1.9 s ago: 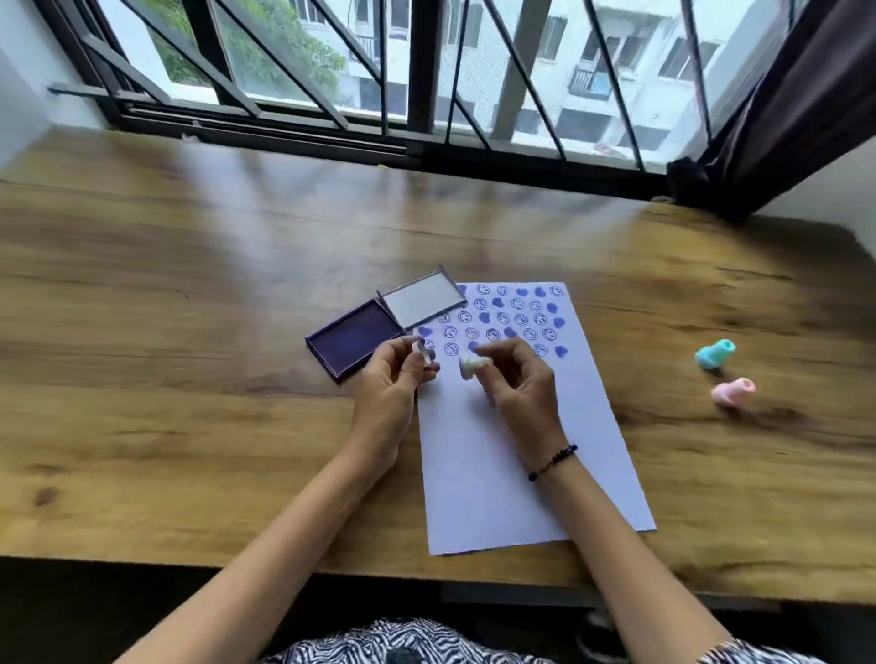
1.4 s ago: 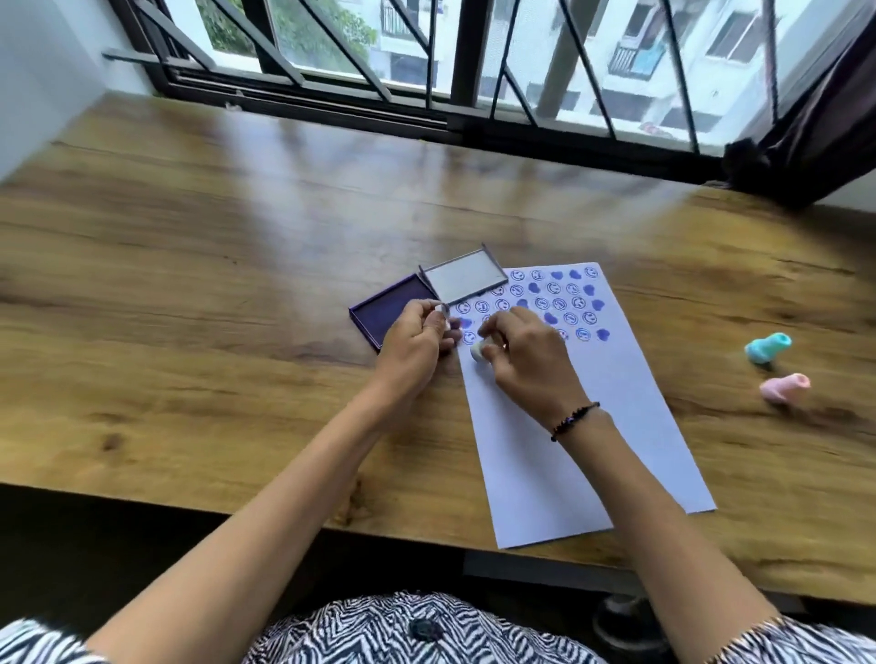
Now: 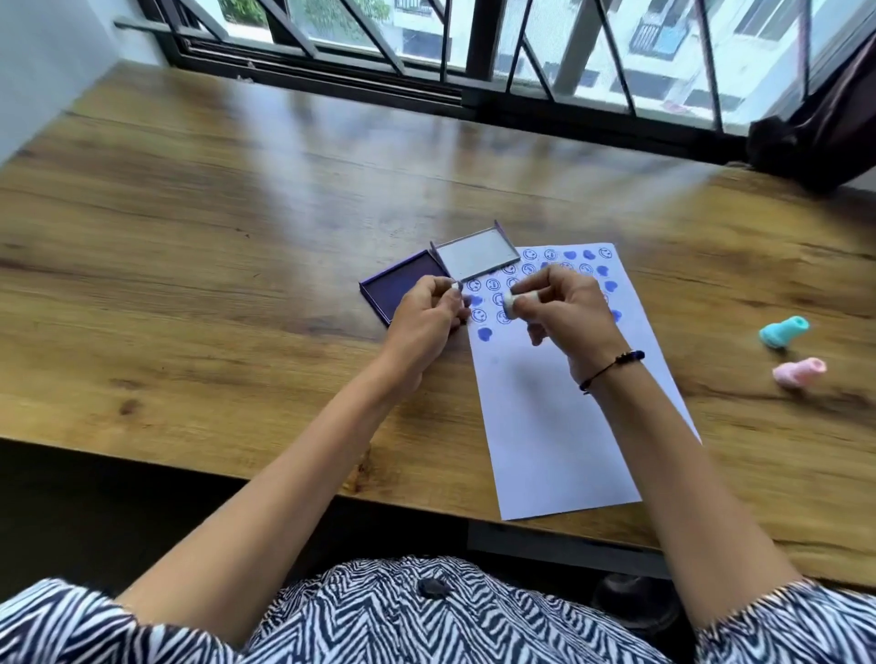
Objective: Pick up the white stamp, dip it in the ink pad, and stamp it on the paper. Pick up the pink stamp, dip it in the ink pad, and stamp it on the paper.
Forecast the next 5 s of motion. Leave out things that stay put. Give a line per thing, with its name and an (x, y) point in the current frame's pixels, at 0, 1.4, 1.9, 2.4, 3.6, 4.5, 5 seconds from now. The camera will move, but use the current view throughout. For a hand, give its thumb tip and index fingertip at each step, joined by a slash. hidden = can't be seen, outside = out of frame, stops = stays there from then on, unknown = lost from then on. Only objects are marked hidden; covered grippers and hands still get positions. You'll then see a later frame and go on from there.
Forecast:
white stamp: (517, 303) (702, 309) stops
pink stamp: (798, 372) hidden (684, 346) (515, 314) (514, 314) (504, 329) (550, 310)
pink stamp cap: hidden hidden (664, 342) (505, 312) hidden hidden hidden
left hand: (458, 284)/(466, 287) (641, 313)/(665, 324) (629, 339)/(633, 328) (511, 308)/(512, 315) (472, 290)/(479, 300) stops
right hand: (509, 307)/(517, 296) (748, 302)/(766, 288) (669, 340)/(679, 335) (510, 308)/(514, 304) (510, 313)/(508, 306) (511, 320)/(505, 317) (548, 313)/(551, 305)

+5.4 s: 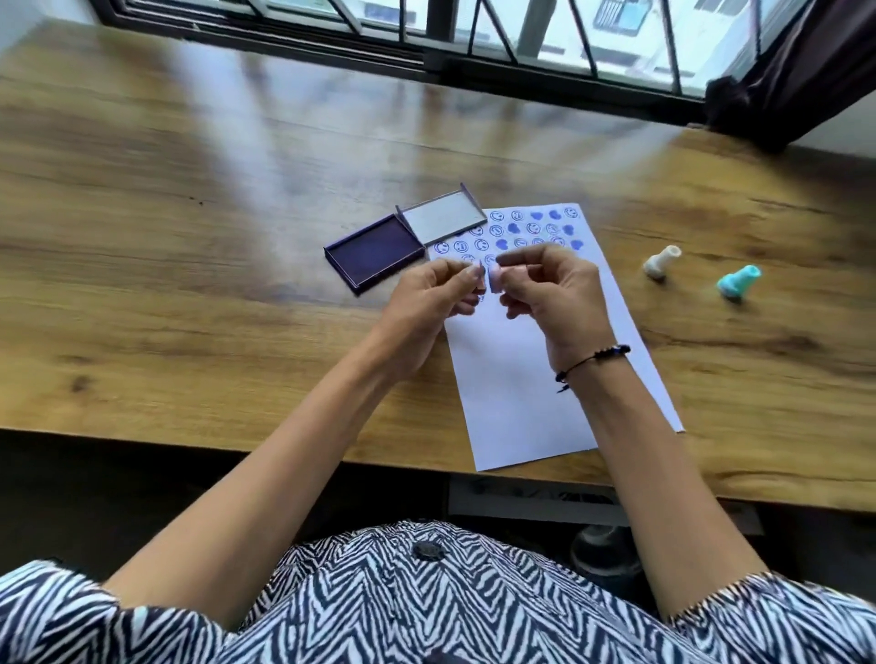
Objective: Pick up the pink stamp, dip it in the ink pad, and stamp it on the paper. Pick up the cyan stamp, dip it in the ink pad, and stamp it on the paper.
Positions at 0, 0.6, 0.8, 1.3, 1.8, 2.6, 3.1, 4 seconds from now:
pink stamp: (498, 277) (616, 281) (677, 281) (670, 290) stops
cyan stamp: (738, 282) (738, 282) (738, 282) (741, 280) (693, 233) (396, 218) (368, 244) (538, 242)
pink stamp cap: (482, 277) (605, 281) hidden hidden hidden hidden hidden hidden
cyan stamp cap: hidden hidden hidden hidden (673, 235) (363, 268) (354, 268) (449, 271)
left hand: (479, 270)/(486, 280) (606, 280)/(592, 296) (633, 280)/(632, 292) (639, 288)/(649, 301) (644, 256)/(648, 246) (365, 264)/(369, 261) (361, 269)/(360, 257) (453, 277)/(450, 260)
right hand: (495, 272)/(502, 263) (616, 278)/(620, 274) (688, 275)/(679, 270) (746, 279)/(754, 264) (696, 217)/(691, 228) (403, 220)/(386, 211) (374, 235)/(363, 232) (526, 246)/(527, 229)

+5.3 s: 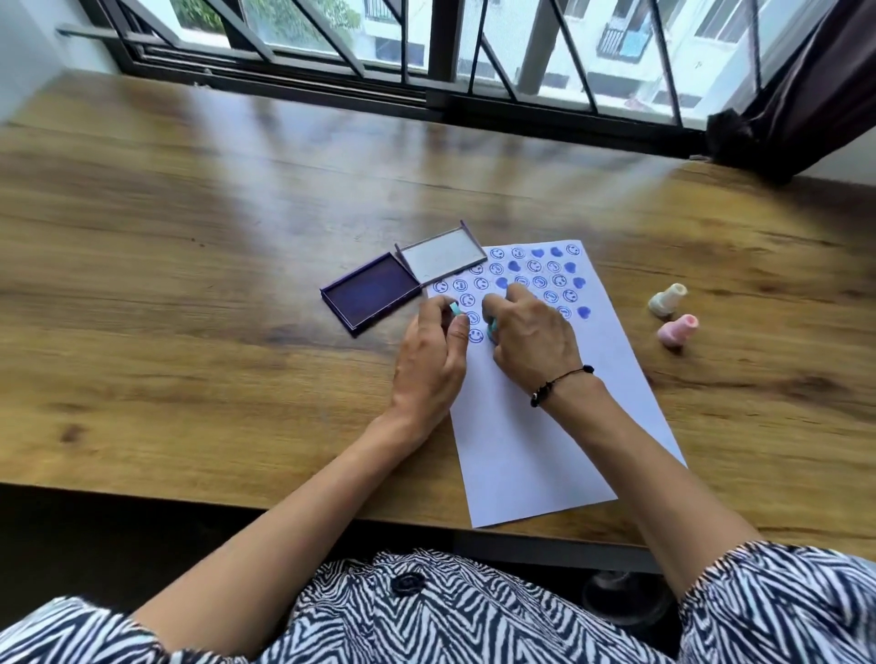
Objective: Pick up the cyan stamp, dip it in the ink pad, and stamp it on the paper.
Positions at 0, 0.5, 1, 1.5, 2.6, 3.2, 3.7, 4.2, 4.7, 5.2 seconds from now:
cyan stamp: (493, 329) (550, 327) (434, 296) (353, 272) (527, 319) (520, 326) (588, 283) (573, 314) (410, 267) (356, 292)
cyan stamp cap: (454, 308) (454, 309) (370, 325) (333, 334) (487, 292) (485, 292) (487, 291) (485, 294) (381, 325) (353, 327)
left hand: (460, 312)/(454, 299) (462, 310)/(454, 301) (357, 314)/(372, 318) (316, 327)/(329, 326) (492, 296)/(490, 291) (493, 292)/(488, 288) (496, 295)/(492, 293) (490, 303)/(484, 285) (389, 328)/(381, 311) (364, 329)/(359, 315)
right hand: (507, 313)/(495, 314) (548, 331)/(542, 317) (432, 301)/(422, 289) (356, 279)/(339, 274) (527, 320)/(522, 310) (530, 322)/(519, 314) (583, 286)/(577, 273) (560, 314)/(560, 306) (408, 264)/(398, 253) (359, 293)/(345, 287)

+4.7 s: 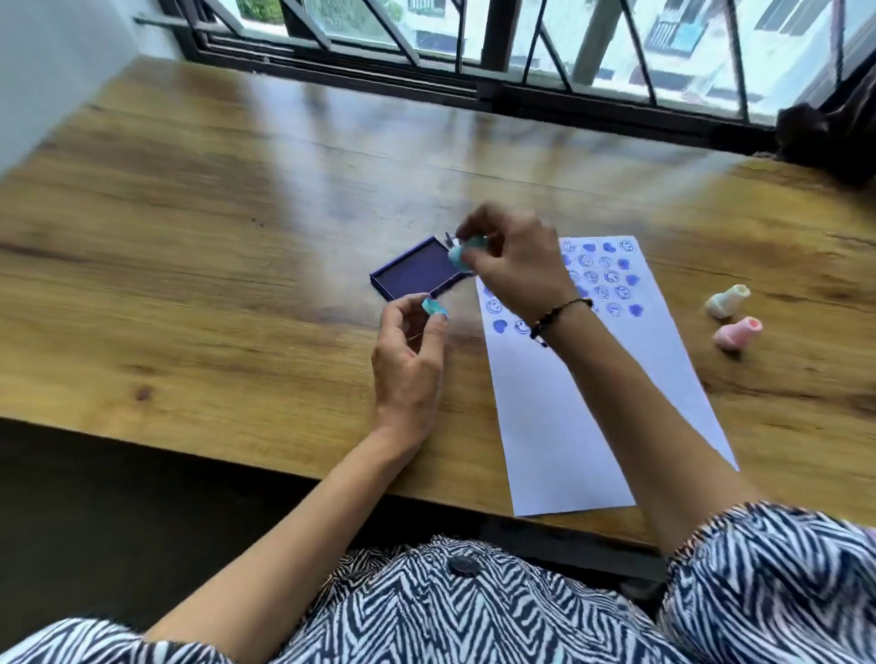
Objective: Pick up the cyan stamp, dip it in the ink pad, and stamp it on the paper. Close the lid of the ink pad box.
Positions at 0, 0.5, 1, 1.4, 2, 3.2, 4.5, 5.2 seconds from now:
ink pad box with hinged lid: (431, 267) (431, 267) (431, 267) (431, 267) (431, 267) (431, 267) (431, 267) (465, 262)
cyan stamp: (465, 252) (405, 276) (465, 238) (619, 311) (595, 319) (643, 307) (758, 373) (756, 374)
cyan stamp cap: (434, 308) (406, 309) (423, 311) (559, 295) (551, 298) (569, 309) hidden hidden
left hand: (441, 312)/(434, 294) (417, 312)/(413, 297) (431, 314)/(424, 300) (564, 303)/(553, 281) (557, 303)/(547, 286) (572, 322)/(567, 296) (623, 330)/(623, 314) (502, 255)/(488, 222)
right hand: (464, 249)/(455, 238) (410, 277)/(397, 270) (465, 245)/(457, 234) (606, 314)/(608, 300) (603, 315)/(589, 307) (625, 309)/(633, 295) (759, 368)/(770, 348) (588, 277)/(598, 262)

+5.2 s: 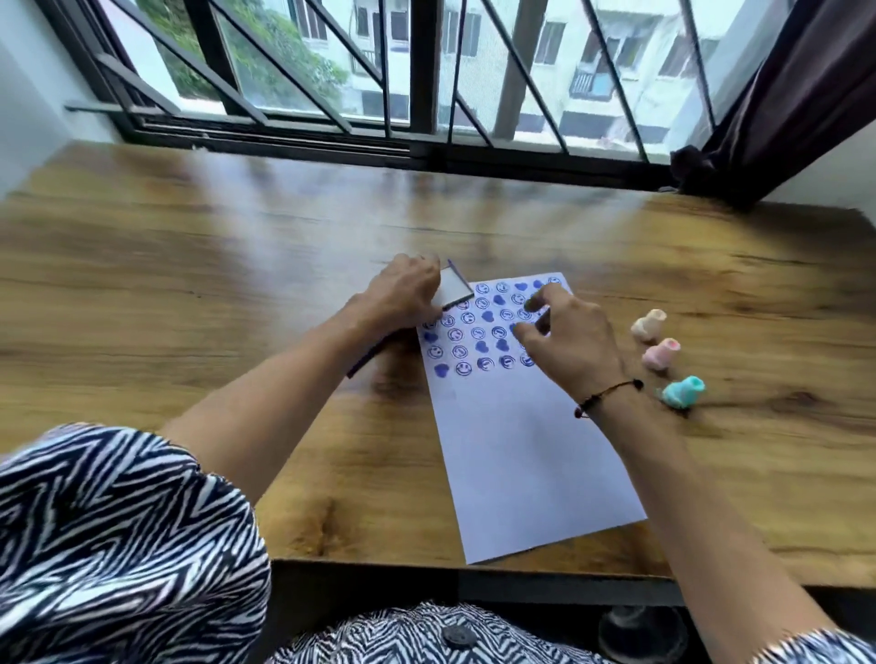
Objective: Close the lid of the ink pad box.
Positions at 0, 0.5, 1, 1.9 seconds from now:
ink pad box with hinged lid: (411, 312) (381, 304) (327, 332) (332, 340)
left hand: (441, 304)/(426, 274) (420, 311)/(387, 247) (325, 336)/(311, 273) (349, 381)/(290, 292)
right hand: (518, 320)/(526, 304) (446, 245)/(393, 279) (351, 290)/(335, 307) (337, 370)/(364, 320)

